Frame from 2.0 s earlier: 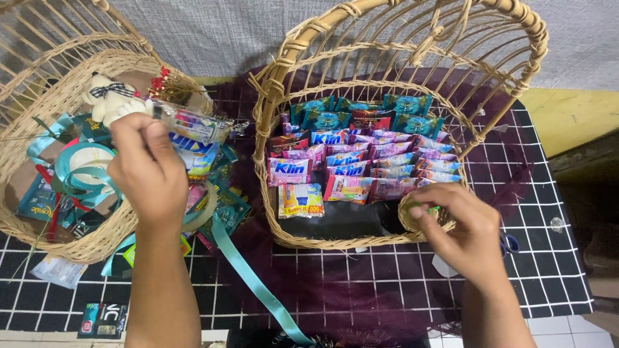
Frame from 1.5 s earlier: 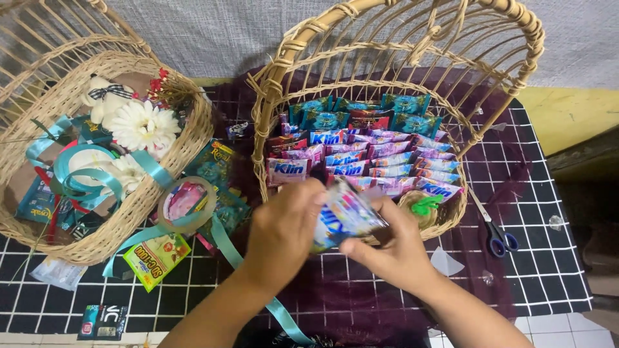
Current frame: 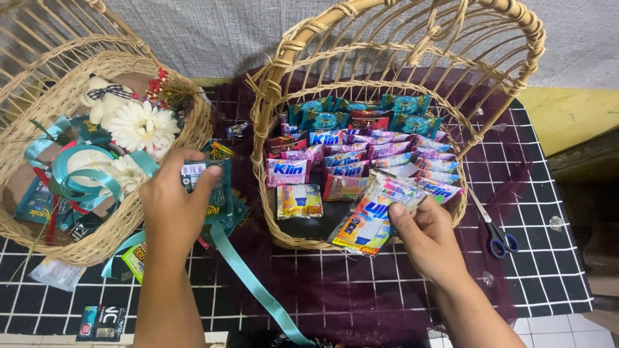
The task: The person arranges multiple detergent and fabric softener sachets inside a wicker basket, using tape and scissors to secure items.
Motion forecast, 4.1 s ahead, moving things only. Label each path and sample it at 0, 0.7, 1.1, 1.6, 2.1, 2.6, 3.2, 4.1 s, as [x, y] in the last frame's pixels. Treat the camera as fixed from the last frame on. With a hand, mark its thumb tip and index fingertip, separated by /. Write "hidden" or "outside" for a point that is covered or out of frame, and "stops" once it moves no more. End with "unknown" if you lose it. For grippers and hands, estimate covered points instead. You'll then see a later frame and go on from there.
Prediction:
yellow and white Klin detergent sachet: [375, 215] [373, 246] [355, 224] [358, 227] [365, 216] [358, 212] [352, 217] [356, 222]
left hand: [214, 166]/[201, 160] [327, 222]/[360, 255] [355, 224]/[358, 197] [347, 227]/[357, 186] [339, 243]/[363, 199] [360, 228]/[357, 199] [353, 221]/[350, 204] [356, 216]/[358, 213]
right hand: [396, 209]/[391, 204] [366, 276]/[371, 248] [363, 242]/[361, 227] [358, 243]/[360, 224] [376, 234]/[395, 198] [373, 228]/[383, 190] [365, 227]/[379, 201] [374, 222]/[373, 224]

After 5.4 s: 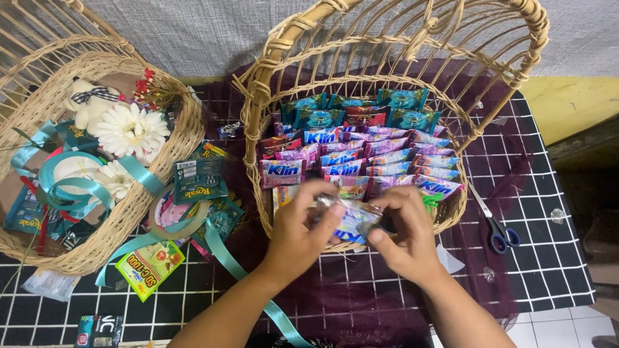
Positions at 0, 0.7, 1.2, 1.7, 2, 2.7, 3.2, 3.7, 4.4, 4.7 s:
yellow and white Klin detergent sachet: [349, 221] [361, 214] [356, 220] [373, 198] [401, 180] [368, 202] [370, 201] [372, 199] stops
left hand: [338, 212]/[334, 195] [346, 227]/[346, 192] [339, 204]/[342, 202] [337, 201]/[334, 177] [310, 204]/[311, 178] [336, 225]/[343, 198] [346, 232]/[353, 208] [353, 240]/[355, 218] [354, 242]/[355, 222] [350, 231]/[351, 217]
right hand: [370, 228]/[376, 204] [369, 221]/[375, 205] [383, 209]/[380, 205] [399, 197]/[402, 197] [430, 184]/[441, 179] [393, 195]/[385, 193] [395, 199]/[388, 190] [381, 205]/[378, 202] [375, 217]/[363, 212] [380, 215]/[368, 214]

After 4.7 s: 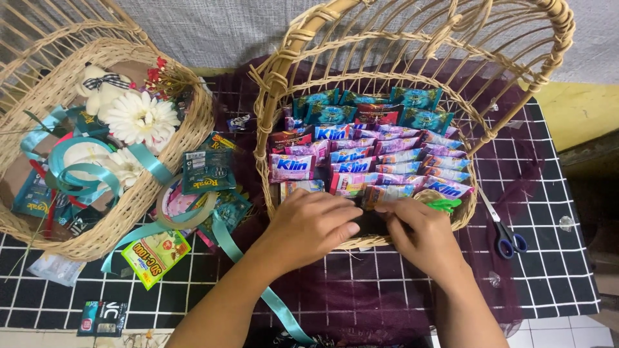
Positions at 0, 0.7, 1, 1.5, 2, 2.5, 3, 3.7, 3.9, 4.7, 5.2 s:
teal Royale softener sachet: [230, 207] [230, 207] [232, 205] [197, 200] [208, 165] [342, 211] [363, 216] [392, 202] [384, 208] [396, 204] [395, 206]
strip of teal satin ribbon: [228, 243] [228, 243] [228, 243] [210, 268] [205, 269] [252, 216] [371, 263] [207, 181] [183, 173] [207, 171] [211, 180]
left hand: [359, 229]/[359, 215] [225, 200]/[212, 173] [237, 224]/[225, 186] [195, 199]/[205, 188] [162, 161]/[169, 148] [317, 209]/[319, 190] [359, 238]/[361, 229] [108, 176]/[124, 162] [130, 190]/[117, 141] [161, 152]/[158, 175] [144, 174]/[164, 147]
right hand: [389, 214]/[377, 212] [397, 207]/[392, 200] [396, 208]/[391, 204] [399, 210]/[391, 206] [393, 221]/[388, 211] [339, 264]/[360, 226] [352, 258]/[365, 229] [414, 218]/[404, 209] [405, 217]/[400, 205] [414, 212]/[413, 195] [412, 215]/[411, 203]

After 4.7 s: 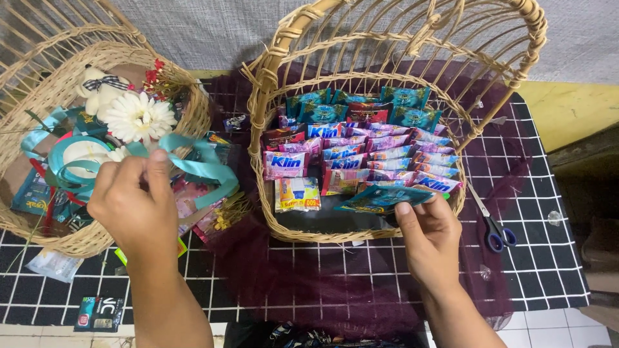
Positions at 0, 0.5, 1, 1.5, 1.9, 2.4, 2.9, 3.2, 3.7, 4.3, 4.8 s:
teal Royale softener sachet: [384, 198] [384, 200] [362, 228] [351, 224] [359, 219] [358, 215] [354, 218] [352, 221] [383, 248] [372, 264] [370, 260]
strip of teal satin ribbon: [201, 168] [205, 177] [215, 178] stops
left hand: [155, 148]/[153, 172] [138, 169]/[158, 143] [313, 217]/[334, 196] [349, 220]/[349, 187] [334, 217]/[351, 199] [354, 229]/[353, 209] [351, 218]/[351, 201] [349, 220]/[353, 204] [200, 204]/[202, 200] [113, 207]/[128, 201] [152, 225]/[152, 202]
right hand: [402, 206]/[400, 189] [399, 208]/[399, 197] [373, 240]/[379, 237] [353, 242]/[358, 226] [365, 242]/[365, 223] [372, 225]/[385, 200] [365, 225]/[377, 206] [375, 219]/[377, 213] [403, 246]/[405, 242] [387, 263]/[399, 253] [393, 262]/[401, 251]

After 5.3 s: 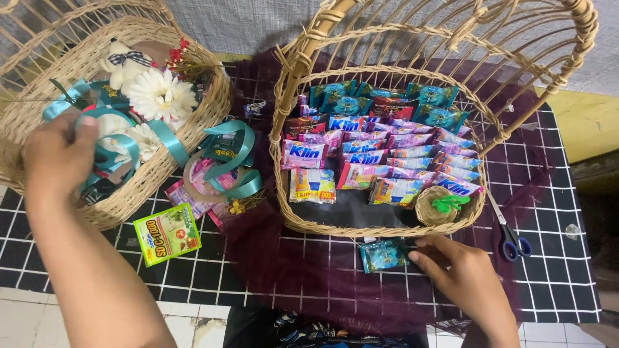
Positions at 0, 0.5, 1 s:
left hand: [89, 119]/[90, 121] [240, 196]/[216, 138] [175, 171]/[186, 148]

